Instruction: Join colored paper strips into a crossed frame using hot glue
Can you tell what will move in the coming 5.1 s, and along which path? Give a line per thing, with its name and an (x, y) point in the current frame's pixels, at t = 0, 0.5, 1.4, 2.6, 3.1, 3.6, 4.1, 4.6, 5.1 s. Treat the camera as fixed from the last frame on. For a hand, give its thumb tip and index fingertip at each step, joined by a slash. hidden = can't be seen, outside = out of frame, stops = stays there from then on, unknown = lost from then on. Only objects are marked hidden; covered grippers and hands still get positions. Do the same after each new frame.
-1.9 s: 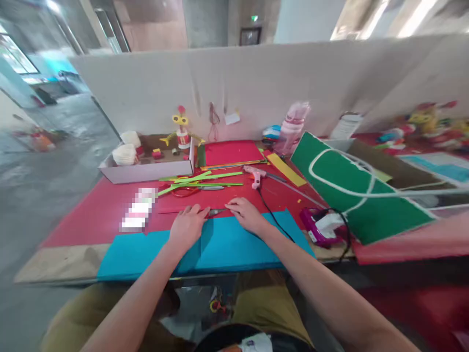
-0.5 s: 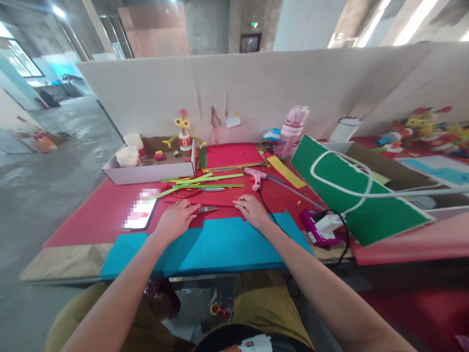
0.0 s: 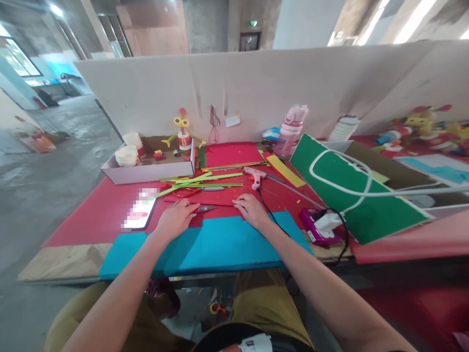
small gray craft knife: (206, 208) (206, 208) (206, 208) (219, 209) (221, 209) (222, 210) (227, 209) (230, 209) (233, 216)
left hand: (193, 213)/(199, 204) (193, 212)/(199, 204) (194, 212)/(199, 204) (210, 213)/(217, 204) (211, 213)/(218, 204) (213, 214)/(218, 205) (218, 215)/(222, 206) (221, 215)/(225, 206) (219, 222)/(226, 212)

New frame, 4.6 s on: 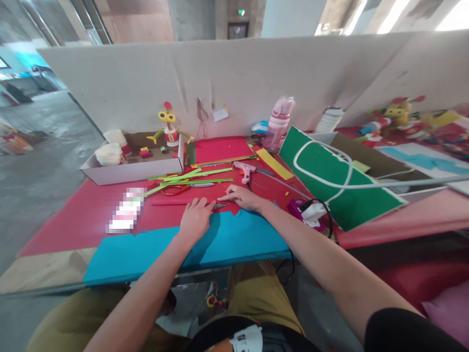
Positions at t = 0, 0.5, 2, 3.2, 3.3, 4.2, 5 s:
small gray craft knife: (220, 205) (222, 212) (200, 185) stops
left hand: (210, 212)/(214, 203) (209, 219)/(215, 208) (195, 182)/(203, 178) (184, 184)/(191, 181) (183, 183)/(191, 178) (167, 181)/(172, 174) (163, 181)/(167, 182)
right hand: (228, 198)/(219, 200) (229, 198)/(219, 200) (211, 174)/(214, 183) (212, 175)/(210, 181) (214, 174)/(212, 179) (212, 175)/(211, 179) (209, 178)/(206, 182)

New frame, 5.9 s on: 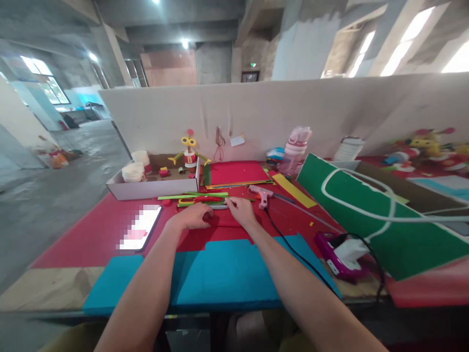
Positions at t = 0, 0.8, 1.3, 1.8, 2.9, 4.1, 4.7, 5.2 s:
red paper strip: (214, 224) (216, 214) (216, 219) (217, 220) (218, 217) hidden (235, 220) (230, 222)
red paper strip: hidden hidden hidden hidden (207, 233) (215, 218) (196, 199) (190, 226)
left hand: (208, 226)/(213, 219) (220, 199)/(223, 202) (221, 200)/(226, 201) (224, 202)/(229, 203) (225, 203)/(232, 203) (220, 199)/(224, 209) (202, 193)/(202, 197) (211, 195)/(206, 202)
right hand: (226, 199)/(224, 205) (223, 196)/(214, 197) (223, 197)/(216, 196) (222, 199)/(221, 201) (225, 196)/(224, 199) unknown

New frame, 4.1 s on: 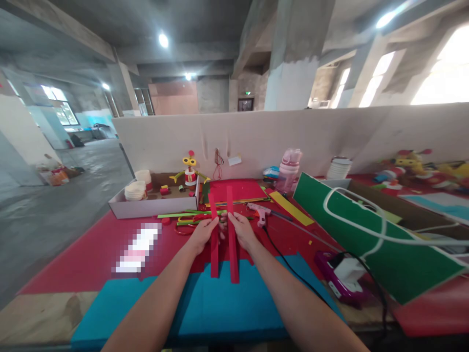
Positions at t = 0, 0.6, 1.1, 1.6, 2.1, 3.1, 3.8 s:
red paper strip: hidden (234, 239) (229, 241) (225, 232) (211, 215) (216, 222) (216, 222)
red paper strip: (215, 237) (196, 217) (188, 228) stops
left hand: (220, 217)/(223, 227) (202, 211)/(202, 215) (211, 213)/(206, 221) (206, 209)/(204, 214) (191, 202)/(196, 206) (209, 210)/(216, 214) (216, 216)/(215, 221)

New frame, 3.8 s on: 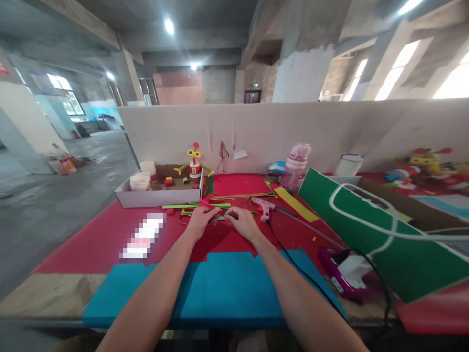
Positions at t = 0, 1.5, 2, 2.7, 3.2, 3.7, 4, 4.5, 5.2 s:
red paper strip: (220, 214) (203, 206) (200, 204) (203, 214) (189, 225) (192, 230) (190, 237) (206, 207) (202, 201)
lime green paper strip: hidden hidden (220, 208) (220, 208) (218, 206) (230, 203) (246, 186) (256, 198) (222, 223)
right hand: (225, 216)/(225, 218) (230, 213)/(230, 218) (240, 199)/(234, 210) (214, 226)/(217, 239) (232, 210)/(230, 206) (257, 192)/(253, 192) (248, 186)/(244, 196) (244, 200)/(236, 212) (214, 226)/(214, 250)

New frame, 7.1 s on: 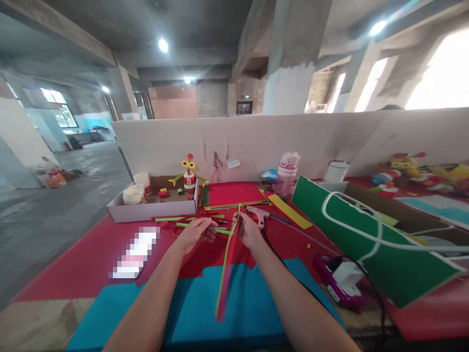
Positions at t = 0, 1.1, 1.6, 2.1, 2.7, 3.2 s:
red paper strip: (228, 269) (230, 288) stops
lime green paper strip: (226, 256) (198, 271) stops
pink hot glue gun: (259, 215) (259, 213) (260, 203) (241, 213) (234, 217) (233, 216)
right hand: (237, 210)/(235, 216) (259, 219)/(265, 219) (260, 211)/(260, 214) (239, 220)/(241, 220) (233, 228)/(234, 222) (233, 227)/(233, 220)

